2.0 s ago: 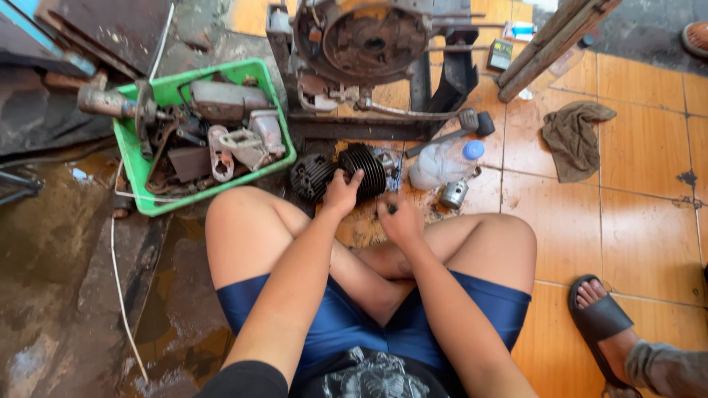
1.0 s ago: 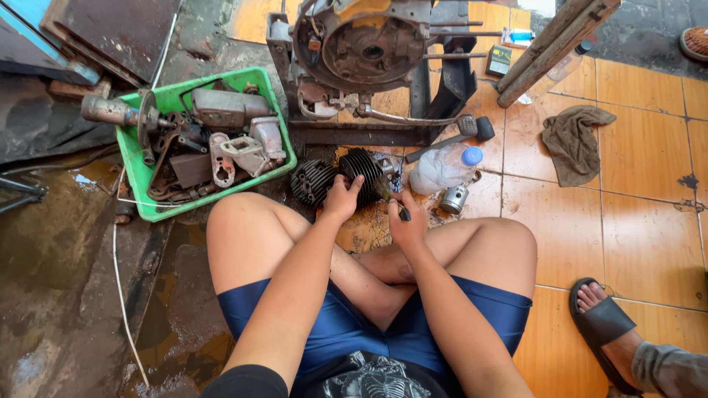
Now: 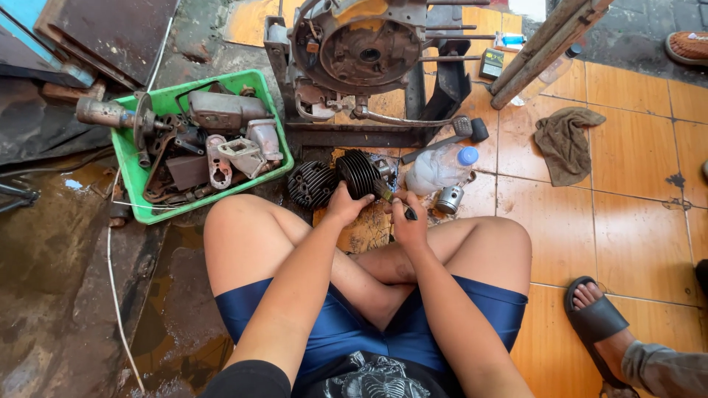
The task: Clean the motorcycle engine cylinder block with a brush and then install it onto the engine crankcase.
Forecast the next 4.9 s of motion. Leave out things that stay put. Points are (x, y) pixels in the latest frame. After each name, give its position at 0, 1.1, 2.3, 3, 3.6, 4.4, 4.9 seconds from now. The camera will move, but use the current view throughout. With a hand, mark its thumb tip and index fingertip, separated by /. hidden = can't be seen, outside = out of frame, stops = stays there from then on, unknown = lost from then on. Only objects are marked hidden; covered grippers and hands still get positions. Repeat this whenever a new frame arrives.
small paintbrush with black-tipped handle: (395, 201) (401, 204) (392, 192) (388, 187) (393, 193) (404, 173) (393, 200)
left hand: (373, 196)/(350, 186) (377, 192)/(355, 191) (374, 175)/(352, 183) (372, 184)/(348, 177) (347, 175)/(338, 166) (360, 176)/(345, 164) (361, 172)/(345, 165)
right hand: (399, 201)/(393, 197) (396, 201)/(390, 204) (362, 199)/(388, 184) (374, 189)/(390, 182) (376, 194)/(389, 188) (408, 176)/(405, 162) (379, 202)/(375, 194)

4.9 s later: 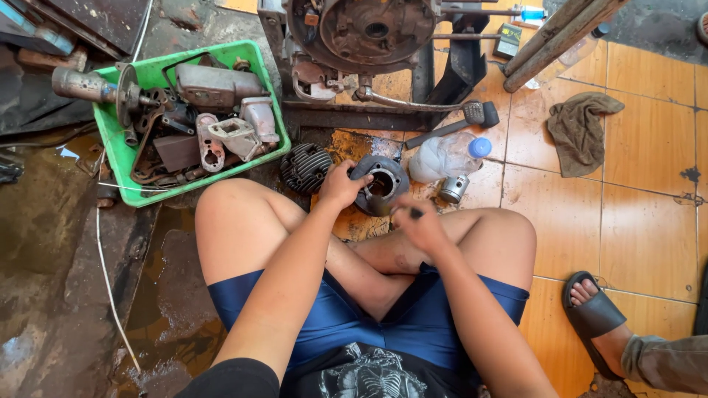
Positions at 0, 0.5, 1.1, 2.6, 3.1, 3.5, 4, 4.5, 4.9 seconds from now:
small paintbrush with black-tipped handle: (407, 209) (387, 214) (393, 220) (379, 206) (420, 200) (396, 219) (393, 174) (401, 183) (391, 191)
left hand: (374, 177)/(356, 167) (374, 175)/(359, 167) (374, 174)/(359, 166) (341, 185)/(342, 167) (350, 186)/(354, 178) stops
right hand: (393, 211)/(388, 202) (384, 213)/(378, 211) (384, 222)/(381, 214) (380, 208)/(373, 207) (419, 200)/(416, 198) (393, 219)/(385, 215) (392, 175)/(388, 171) (399, 184)/(396, 178) (386, 190)/(378, 187)

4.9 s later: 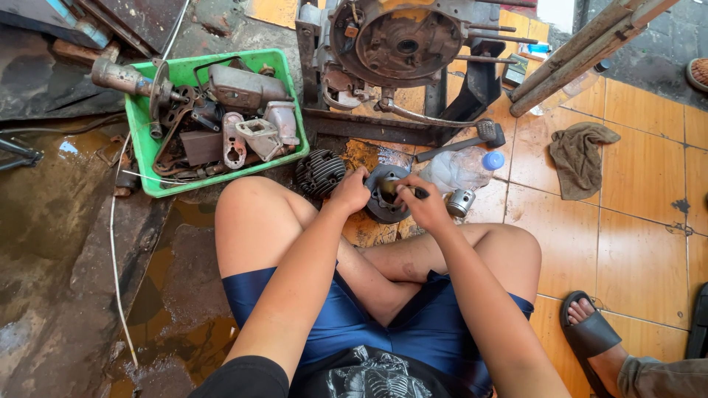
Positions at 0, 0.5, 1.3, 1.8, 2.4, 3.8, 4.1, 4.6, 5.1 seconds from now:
black finned engine cylinder block: (388, 193) (390, 195) (395, 209) (395, 209) (395, 209) (395, 209) (395, 209) (395, 209) (383, 199)
small paintbrush with black-tipped handle: (405, 189) (423, 201) (384, 163) (385, 168) (383, 168) (373, 167) (377, 167) (407, 201) (392, 199)
clear plastic bottle with blue cap: (460, 169) (460, 169) (460, 176) (497, 183) (516, 176) (474, 168) (461, 168) (460, 162) (460, 162)
left hand: (366, 185)/(368, 177) (366, 188)/(368, 179) (379, 178)/(371, 167) (380, 184)/(369, 172) (378, 184)/(370, 174) (371, 183)/(364, 175) (376, 179)/(366, 170) (391, 205)/(400, 192) (364, 189)/(365, 181)
right hand: (400, 188)/(392, 185) (420, 199)/(419, 201) (447, 183)/(498, 173) (469, 202)/(462, 166) (458, 193)/(449, 181) (466, 180)/(494, 160) (455, 174)/(483, 167) (394, 203)/(401, 190) (390, 200)/(386, 202)

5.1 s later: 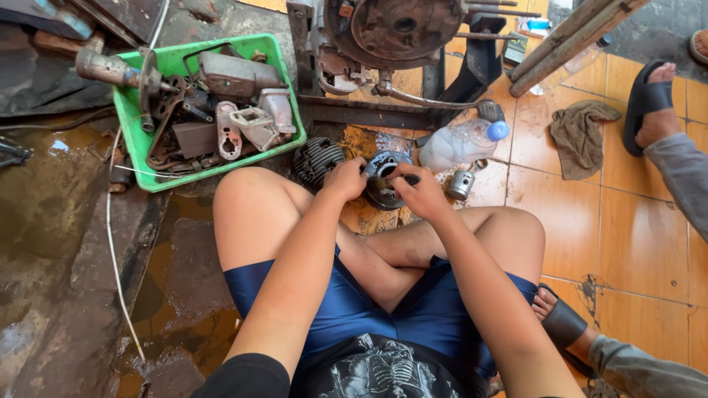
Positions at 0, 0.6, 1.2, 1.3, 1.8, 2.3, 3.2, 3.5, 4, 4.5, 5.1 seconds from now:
black finned engine cylinder block: (386, 180) (391, 178) (393, 176) (395, 174) (396, 173) (405, 176) (395, 174) (394, 170) (399, 169) stops
small paintbrush with black-tipped handle: (395, 180) (410, 192) (420, 194) (413, 199) (424, 157) (395, 135) (402, 167) (408, 187) (415, 189) (436, 188) (432, 183)
left hand: (366, 172)/(366, 164) (365, 171)/(364, 165) (365, 171)/(364, 165) (370, 172)/(366, 165) (385, 180)/(368, 163) (390, 185)/(369, 170) (367, 161)/(368, 157) (366, 162)/(366, 157) (357, 162)/(366, 157) stops
right hand: (394, 181)/(389, 184) (416, 192)/(407, 190) (424, 193)/(419, 192) (414, 198)/(408, 198) (418, 153)/(415, 153) (384, 135)/(387, 136) (399, 172)/(395, 175) (412, 190)/(403, 185) (412, 192)/(409, 188) (431, 185)/(427, 182) (434, 184)/(424, 182)

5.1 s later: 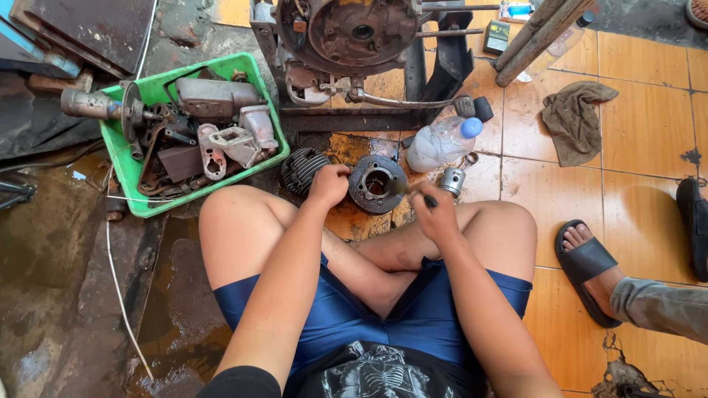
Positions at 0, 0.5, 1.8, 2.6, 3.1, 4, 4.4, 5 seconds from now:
small paintbrush with black-tipped handle: (414, 192) (388, 207) (410, 191) (394, 168) (384, 184) (375, 201) (397, 180) (429, 192)
left hand: (341, 175)/(351, 171) (343, 175)/(351, 171) (346, 179)/(353, 173) (341, 180)/(346, 166) (334, 171)/(332, 158) (337, 174)/(336, 163) (341, 175)/(340, 163) (376, 188)/(351, 170)
right hand: (416, 193)/(405, 192) (387, 211)/(382, 209) (415, 194)/(407, 190) (392, 170)/(388, 165) (378, 186)/(371, 187) (368, 199)/(361, 200) (385, 182)/(386, 177) (428, 194)/(425, 189)

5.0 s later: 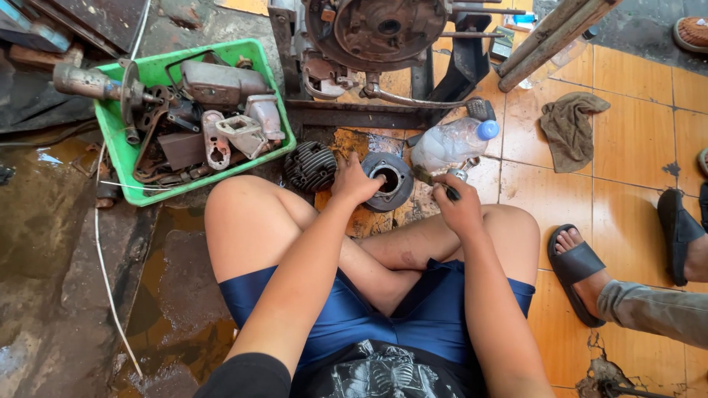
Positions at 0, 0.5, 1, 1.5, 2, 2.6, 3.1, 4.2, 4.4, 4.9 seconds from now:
black finned engine cylinder block: (385, 181) (389, 186) (386, 184) (388, 187) (395, 167) (396, 136) (426, 97) outside outside outside
small paintbrush with black-tipped handle: (436, 184) (416, 210) (386, 217) stops
left hand: (384, 176)/(358, 158) (379, 184)/(364, 164) (336, 149)/(320, 140) (343, 141)/(350, 153) (377, 124)/(381, 115) (387, 100)/(420, 107) (397, 38)/(425, 60) outside outside outside
right hand: (435, 186)/(431, 181) (406, 222)/(421, 191) (376, 218)/(387, 197) (388, 174)/(408, 179) (425, 123)/(404, 137) (436, 145)/(420, 128) (442, 122)/(455, 96) outside outside outside

